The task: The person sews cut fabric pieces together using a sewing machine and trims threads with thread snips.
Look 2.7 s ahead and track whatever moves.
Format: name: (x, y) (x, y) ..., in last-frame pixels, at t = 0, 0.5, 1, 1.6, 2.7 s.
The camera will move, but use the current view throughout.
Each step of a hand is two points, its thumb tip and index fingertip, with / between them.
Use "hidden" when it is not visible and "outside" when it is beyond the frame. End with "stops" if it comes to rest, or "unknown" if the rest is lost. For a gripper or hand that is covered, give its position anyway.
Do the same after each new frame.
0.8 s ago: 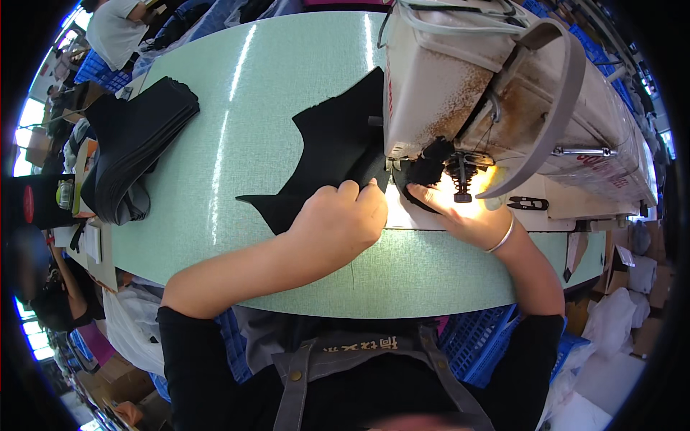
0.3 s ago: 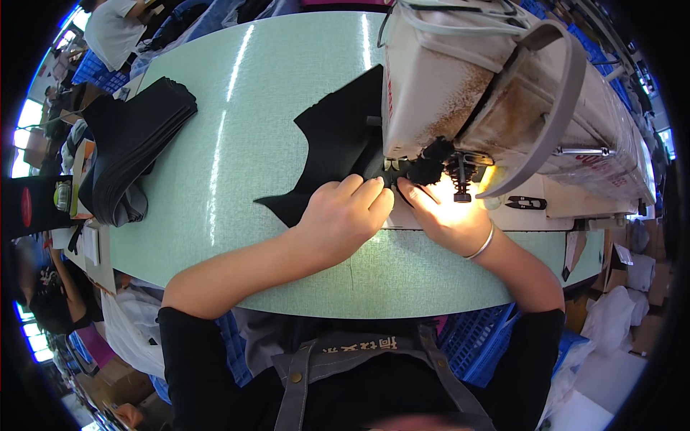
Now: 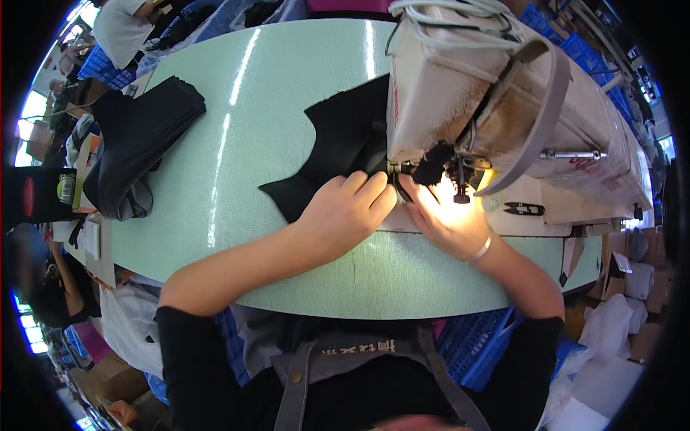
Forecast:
black cut fabric piece: (347, 145) (356, 160) (360, 167) (362, 159) (363, 144)
left hand: (357, 211)/(380, 191) (332, 225)/(336, 220) (349, 227)/(374, 205) (356, 217)/(372, 207) (357, 211)/(364, 211)
right hand: (425, 201)/(410, 183) (439, 212)/(432, 207) (427, 214)/(411, 198) (418, 221)/(401, 190) (417, 211)/(399, 183)

